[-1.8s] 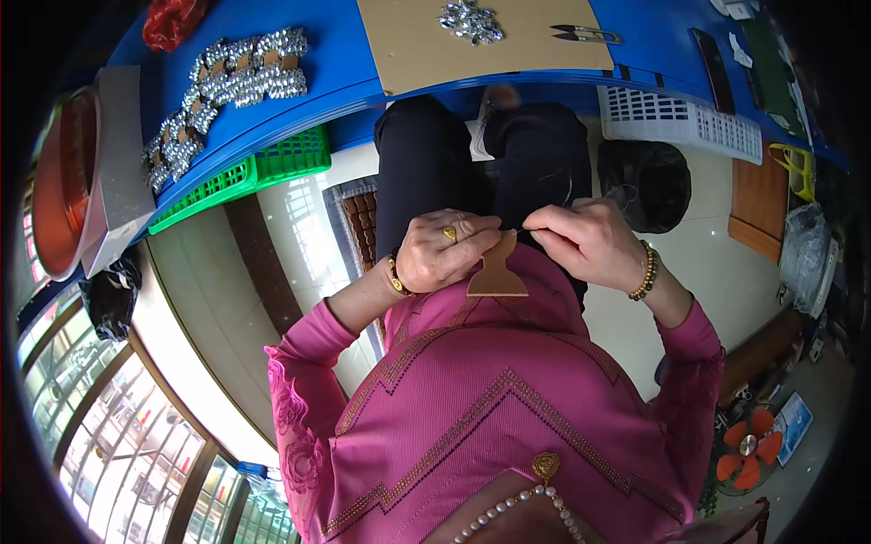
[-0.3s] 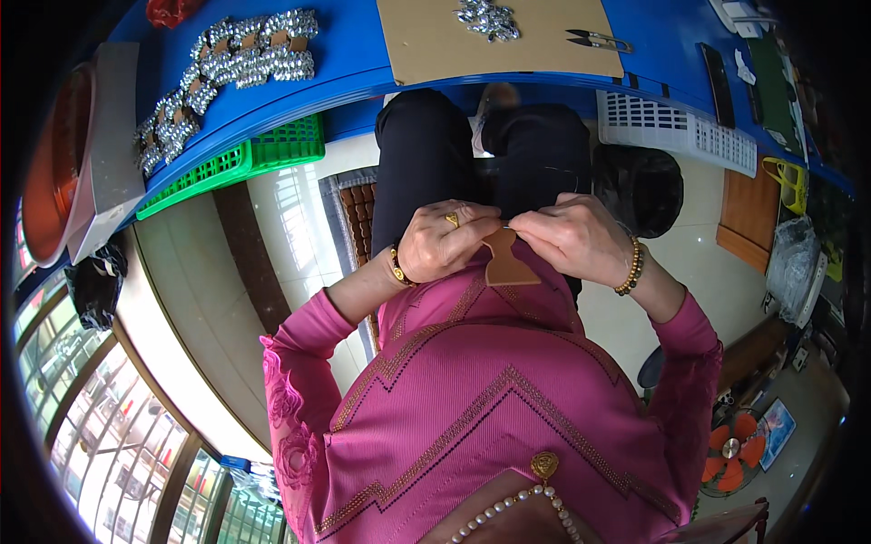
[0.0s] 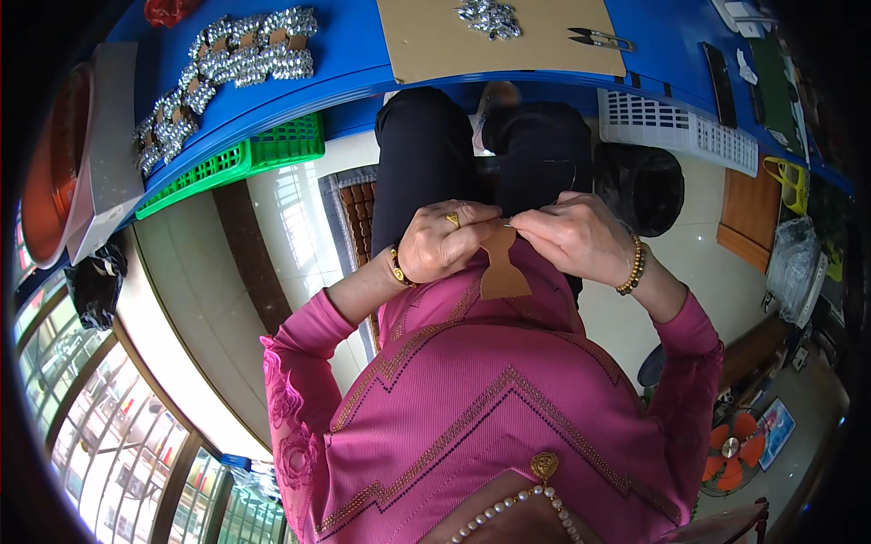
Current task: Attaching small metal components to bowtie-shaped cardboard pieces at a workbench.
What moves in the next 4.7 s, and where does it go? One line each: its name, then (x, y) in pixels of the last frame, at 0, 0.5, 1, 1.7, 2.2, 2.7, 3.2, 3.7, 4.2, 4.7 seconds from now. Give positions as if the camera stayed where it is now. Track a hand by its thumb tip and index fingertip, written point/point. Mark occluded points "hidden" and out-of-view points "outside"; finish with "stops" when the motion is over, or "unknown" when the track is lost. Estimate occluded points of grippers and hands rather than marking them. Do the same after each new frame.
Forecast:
brown bowtie-shaped cardboard piece with silver beads: (501, 258) (503, 259) (515, 209) (518, 198) (521, 188) (514, 168) (370, 118) (423, 139) (441, 138) (445, 139)
sewing needle with thread: (506, 222) hidden hidden hidden (535, 231) hidden hidden hidden (480, 177) (481, 175)
left hand: (477, 237)/(492, 226) (483, 238)/(491, 228) (502, 239)/(500, 233) (505, 234)/(509, 230) (514, 223)/(520, 224) (515, 208)/(514, 205) (381, 154)/(371, 147) (446, 168)/(446, 164) (466, 173)/(453, 167) (468, 169)/(455, 162)
right hand: (529, 229)/(536, 229) (527, 229)/(536, 231) (531, 231)/(537, 228) (530, 230)/(536, 231) (528, 226)/(530, 227) (529, 204)/(523, 189) (656, 247)/(653, 247) (546, 181)/(546, 177) (490, 177)/(494, 174) (492, 175)/(496, 172)

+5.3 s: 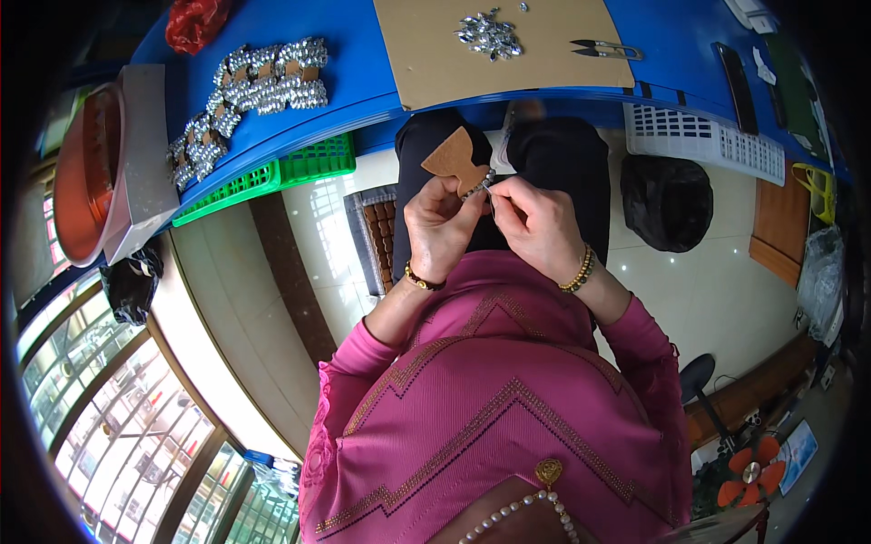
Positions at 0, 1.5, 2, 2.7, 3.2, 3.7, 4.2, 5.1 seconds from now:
brown bowtie-shaped cardboard piece with silver beads: (460, 163) (401, 163) (529, 210) (538, 238) (538, 271) (538, 275) (544, 273) (556, 225)
sewing needle with thread: (490, 199) hidden hidden hidden (526, 243) (525, 248) hidden hidden
left hand: (479, 195)/(467, 187) (405, 198)/(409, 194) (499, 239)/(507, 230) (503, 239)/(508, 230) (506, 253)/(512, 248) (506, 256)/(513, 253) (511, 262)/(517, 254) (523, 248)/(528, 264)
right hand: (498, 197)/(504, 196) (741, 300)/(743, 294) (541, 222)/(537, 216) (572, 209)/(574, 211) (547, 249)/(550, 248) (540, 253)/(551, 255) (543, 256)/(548, 255) (548, 248)/(539, 249)

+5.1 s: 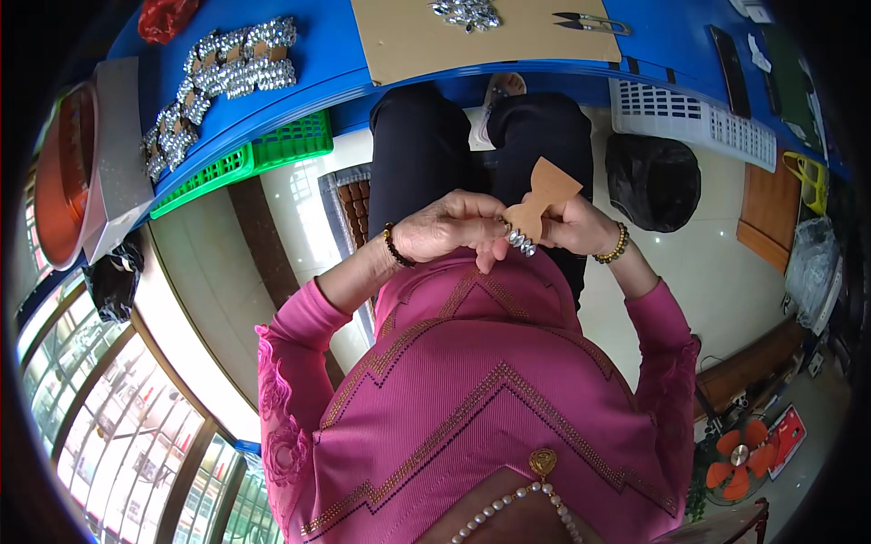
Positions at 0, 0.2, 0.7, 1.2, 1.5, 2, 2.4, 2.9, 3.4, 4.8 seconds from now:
brown bowtie-shaped cardboard piece with silver beads: (536, 201) (531, 191) (520, 157) (385, 102) (403, 115) (472, 133) (476, 133) (475, 135) (471, 136) (506, 177)
left hand: (501, 226)/(506, 242) (499, 224)/(511, 234) (504, 195)/(510, 201) (371, 149)/(374, 140) (392, 157)/(394, 152) (463, 180)/(464, 171) (463, 178)/(465, 170) (467, 182)/(466, 176) (465, 183)/(464, 176) (469, 206)/(478, 196)
right hand: (527, 226)/(519, 227) (525, 221)/(510, 215) (532, 194)/(528, 184) (644, 228)/(641, 227) (641, 246)/(638, 244) (488, 187)/(491, 179) (486, 184)/(488, 178) (491, 186)/(491, 178) (490, 189)/(488, 181) (598, 128)/(587, 126)

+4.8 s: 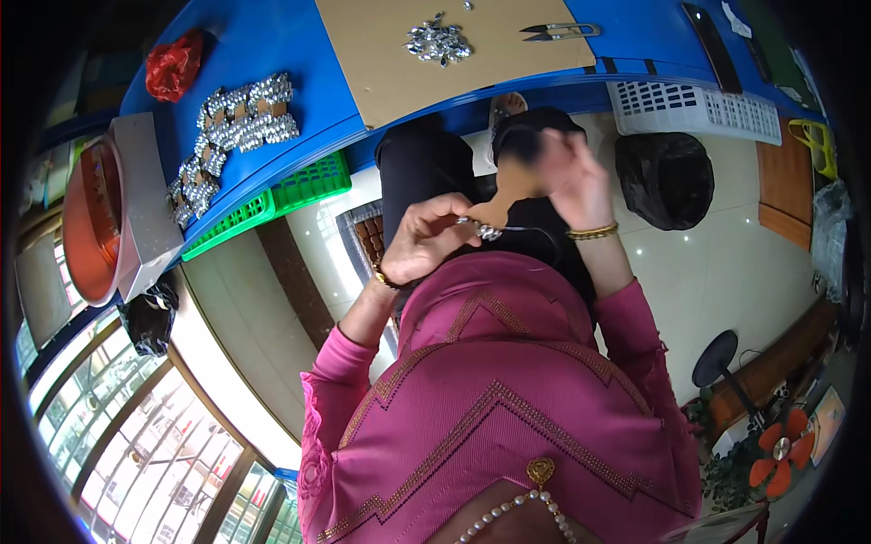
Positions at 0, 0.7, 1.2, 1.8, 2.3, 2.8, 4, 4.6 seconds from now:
brown bowtie-shaped cardboard piece with silver beads: (501, 201) (490, 227) (499, 206) (486, 207) (478, 204) (481, 205) (503, 254) (511, 254)
left hand: (470, 233)/(476, 222) (447, 233)/(453, 235) (466, 199)/(473, 198) (476, 226)/(482, 212) (466, 243)/(471, 233) (468, 243)/(474, 235) (480, 223)/(485, 222) (484, 219)/(488, 218)
right hand: (587, 138)/(577, 137) (608, 183)/(600, 171) (514, 212)/(511, 211) (525, 207)/(527, 210) (506, 245)/(502, 239) (510, 244)/(508, 241) (508, 229)/(509, 229) (519, 225)/(513, 222)

